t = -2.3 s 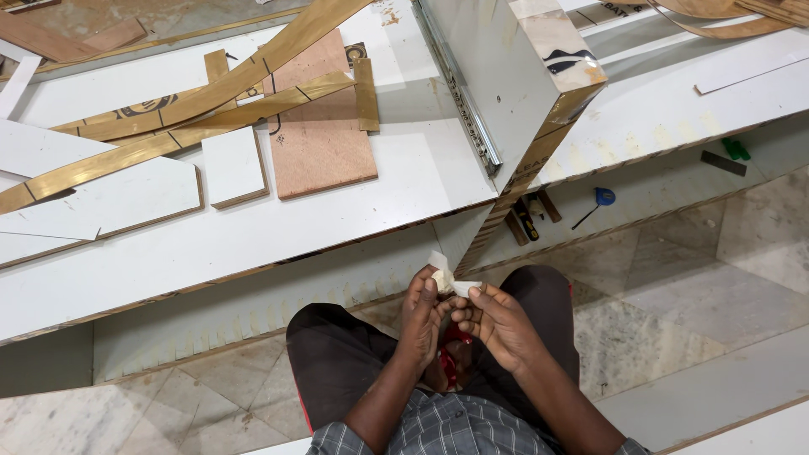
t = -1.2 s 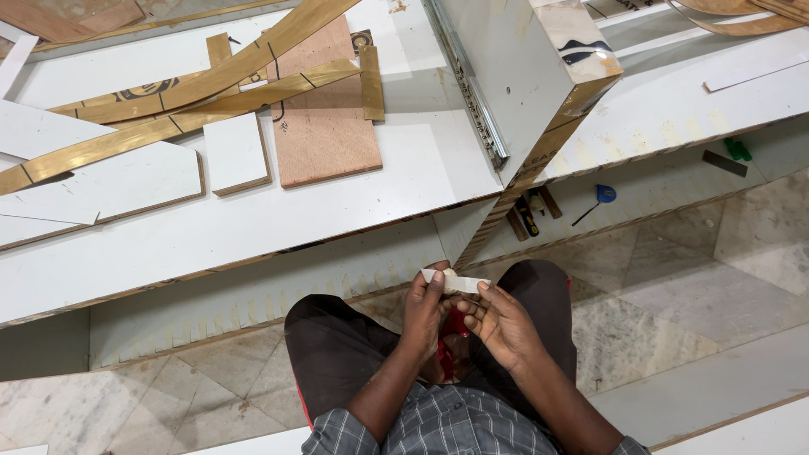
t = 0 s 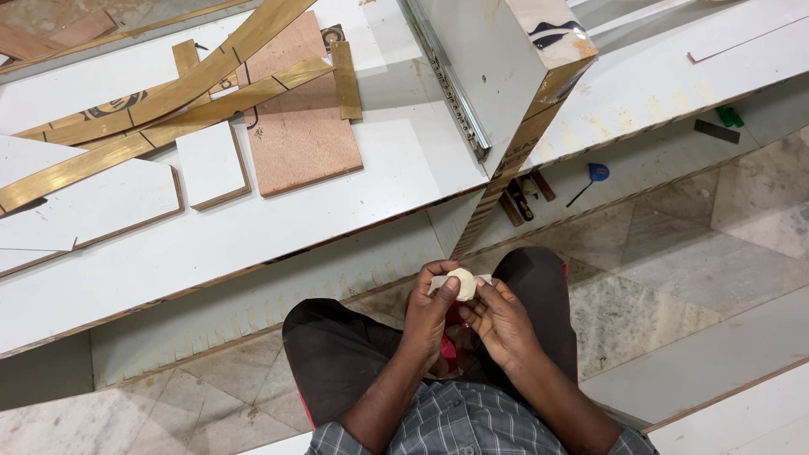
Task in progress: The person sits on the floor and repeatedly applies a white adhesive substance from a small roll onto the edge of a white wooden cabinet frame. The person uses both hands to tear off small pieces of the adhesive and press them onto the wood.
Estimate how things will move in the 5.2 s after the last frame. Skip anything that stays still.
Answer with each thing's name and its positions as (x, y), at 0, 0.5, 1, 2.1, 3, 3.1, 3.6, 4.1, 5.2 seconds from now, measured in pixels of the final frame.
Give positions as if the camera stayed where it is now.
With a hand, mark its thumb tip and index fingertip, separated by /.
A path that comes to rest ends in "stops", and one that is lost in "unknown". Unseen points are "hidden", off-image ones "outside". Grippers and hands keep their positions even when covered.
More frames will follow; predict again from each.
strip of white masking tape: (480, 279) (489, 278) (498, 273) hidden hidden hidden hidden hidden hidden
left hand: (454, 278)/(457, 266) (446, 274)/(461, 271) (472, 303)/(456, 273) (473, 294)/(471, 293) (525, 229)/(522, 221) (519, 218)/(517, 212) (519, 215)/(517, 212) (517, 218)/(517, 214) (523, 232)/(522, 230)
right hand: (482, 279)/(478, 284) (486, 280)/(479, 280) (486, 277)/(485, 275) (455, 317)/(458, 272) (508, 188)/(503, 187) (502, 186)/(497, 184) (491, 182)/(487, 176) (491, 191)/(486, 183) (491, 183)/(490, 178)

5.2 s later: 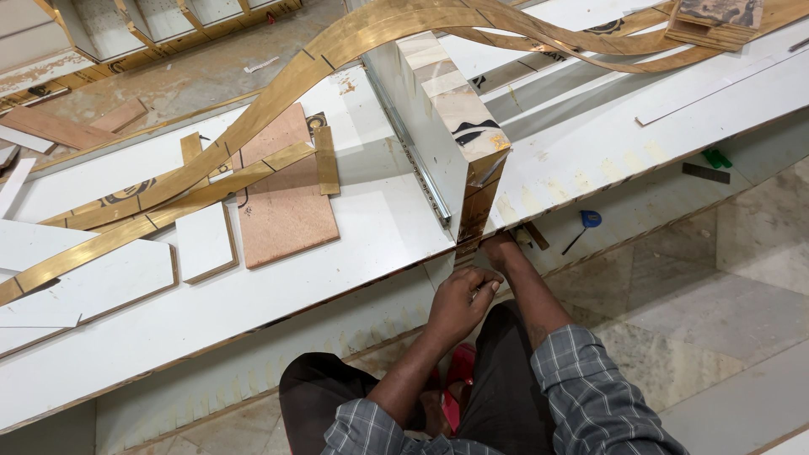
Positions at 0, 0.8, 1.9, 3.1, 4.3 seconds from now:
cream ball of masking tape: hidden hidden (460, 302) hidden (411, 310)
strip of white masking tape: hidden hidden (477, 264) hidden (424, 321)
left hand: (495, 283)/(496, 280) (486, 283)/(486, 274) (469, 296)/(470, 293) (414, 321)/(426, 320) (396, 300)/(405, 299)
right hand: (479, 232)/(478, 227) (495, 247)/(486, 246) (483, 270)/(482, 267) (407, 308)/(416, 283) (442, 322)/(443, 334)

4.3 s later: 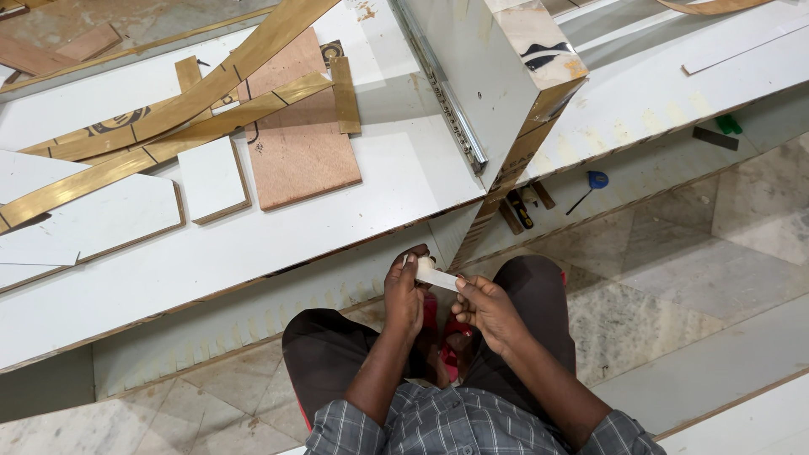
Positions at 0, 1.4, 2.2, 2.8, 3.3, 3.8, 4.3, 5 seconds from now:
cream ball of masking tape: (426, 267) (452, 286) (441, 293) (446, 299) (442, 297) (448, 291) (456, 280) hidden
left hand: (411, 256)/(419, 255) (433, 267)/(449, 276) (422, 265)/(441, 279) (420, 257)/(448, 283) (412, 257)/(442, 277) (417, 257)/(446, 277) (451, 250)/(459, 264) (451, 211)/(445, 211)
right hand: (460, 279)/(460, 291) (457, 301)/(461, 278) (464, 290)/(455, 285) (474, 290)/(473, 283) (464, 301)/(458, 294) (458, 312)/(463, 281) (463, 303)/(467, 269) (463, 263)/(468, 234)

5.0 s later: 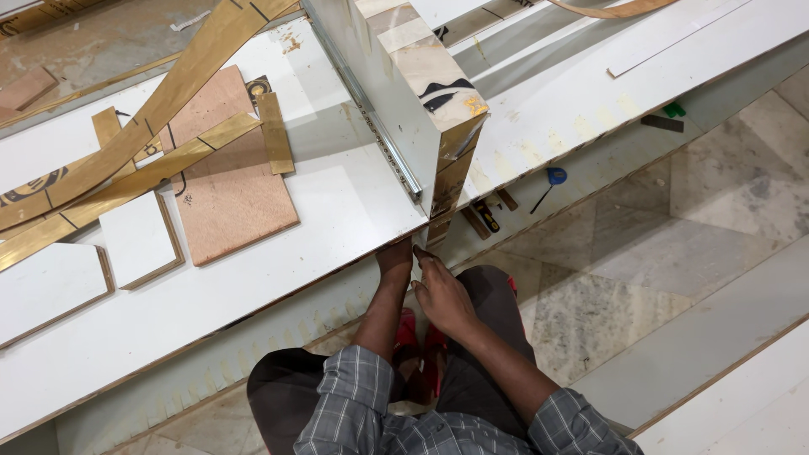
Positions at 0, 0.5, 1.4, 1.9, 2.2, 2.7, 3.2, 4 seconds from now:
cream ball of masking tape: hidden hidden hidden hidden (420, 293) (423, 299) (432, 292) (449, 296)
strip of white masking tape: hidden hidden hidden hidden hidden (436, 238) (496, 198) (447, 262)
left hand: (409, 228)/(403, 228) (402, 233)/(399, 230) (406, 247)/(406, 256) (424, 282)/(421, 279) (430, 285)/(424, 284) (435, 292)/(430, 285) (446, 290)/(436, 274) (460, 305)/(435, 260)
right hand: (419, 285)/(421, 253) (415, 281)/(417, 249) (427, 278)/(426, 262) (424, 252)/(435, 266) (424, 258)/(433, 261) (443, 263)/(449, 267) (515, 207)/(518, 207) (487, 285)/(458, 261)

